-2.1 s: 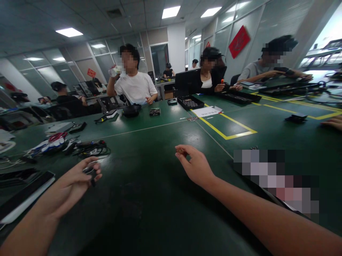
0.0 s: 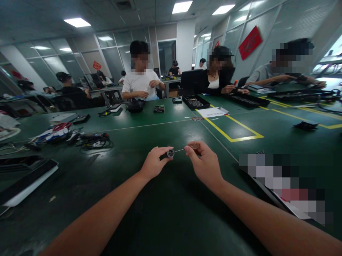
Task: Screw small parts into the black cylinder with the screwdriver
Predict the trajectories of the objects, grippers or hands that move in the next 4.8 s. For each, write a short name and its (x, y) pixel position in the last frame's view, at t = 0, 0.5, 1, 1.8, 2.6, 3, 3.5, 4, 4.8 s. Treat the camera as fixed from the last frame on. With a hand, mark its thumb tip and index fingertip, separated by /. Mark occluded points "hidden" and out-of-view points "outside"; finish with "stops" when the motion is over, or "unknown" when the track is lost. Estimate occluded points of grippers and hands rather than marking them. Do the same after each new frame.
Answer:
right hand: (186, 146)/(187, 145) (186, 145)/(190, 149) (184, 148)/(189, 154) (188, 149)/(183, 150) (185, 148)/(181, 153) (186, 151)/(182, 149) (190, 145)/(189, 148) (194, 142)/(192, 148) (193, 143)/(188, 150)

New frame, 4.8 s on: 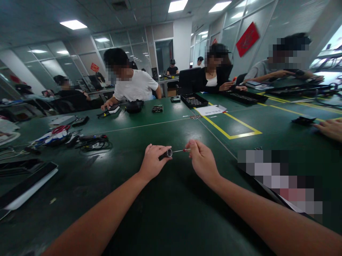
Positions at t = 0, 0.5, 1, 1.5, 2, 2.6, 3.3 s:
small red-handled screwdriver: (185, 149) (184, 150) (188, 149) (185, 148) (186, 146) (188, 144) (187, 141)
black cylinder with silver rim: (166, 154) (166, 154) (166, 153) (167, 154) (167, 155) (162, 149) (174, 157)
left hand: (169, 157)/(171, 147) (169, 157)/(171, 147) (169, 155)/(171, 146) (171, 157)/(172, 148) (171, 159)/(173, 149) (166, 151)/(165, 142) (178, 161)/(179, 156)
right hand: (191, 141)/(186, 148) (190, 143)/(187, 146) (196, 140)/(193, 144) (190, 141)/(188, 144) (190, 141)/(189, 144) (193, 140)/(190, 141) (191, 142)/(191, 139)

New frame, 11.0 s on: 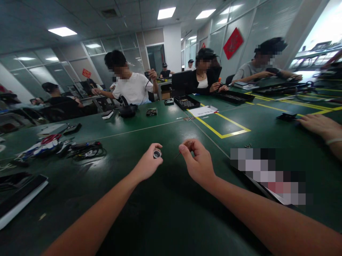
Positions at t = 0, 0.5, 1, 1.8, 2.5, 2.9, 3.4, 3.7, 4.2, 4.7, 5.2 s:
small red-handled screwdriver: (181, 151) (177, 150) (178, 149) (178, 151) (177, 151) (177, 150) (176, 151) (174, 155) (177, 151) (175, 151) (173, 156)
black cylinder with silver rim: (157, 154) (163, 155) (164, 156) (164, 157) (163, 157) (163, 157) (162, 157) (160, 161) stops
left hand: (158, 159)/(161, 148) (168, 158)/(168, 151) (169, 161)/(169, 151) (168, 160)/(168, 151) (168, 160)/(169, 151) (168, 160)/(168, 151) (168, 160)/(168, 152) (164, 164)/(165, 155) stops
right hand: (181, 145)/(182, 148) (180, 147)/(178, 146) (180, 145)/(178, 150) (183, 147)/(180, 148) (180, 146)/(178, 145) (180, 143)/(178, 142) (181, 144)/(178, 143) (177, 146)/(174, 148) (182, 140)/(180, 146) (179, 143)/(177, 147) (177, 147)/(173, 154)

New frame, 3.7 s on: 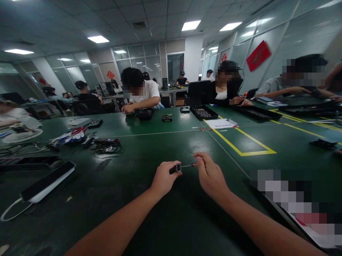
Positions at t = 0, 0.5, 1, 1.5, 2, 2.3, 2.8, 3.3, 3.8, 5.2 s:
right hand: (197, 157)/(193, 158) (203, 152)/(198, 157) (200, 155)/(196, 158) (198, 158)/(192, 165) (198, 158)/(192, 161) (196, 161)/(191, 162) (195, 158)/(193, 160) (202, 153)/(199, 159) (196, 159)/(194, 162) (195, 159)/(192, 162)

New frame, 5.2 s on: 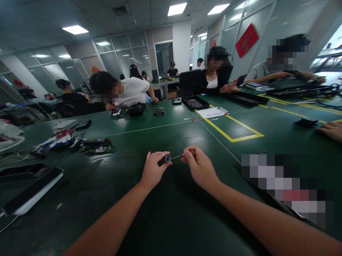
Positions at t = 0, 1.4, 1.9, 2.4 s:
small red-handled screwdriver: (182, 155) (184, 155) (186, 154) (187, 150)
right hand: (186, 151)/(184, 153) (187, 148)/(185, 152) (190, 149)/(188, 152) (191, 149)/(190, 149)

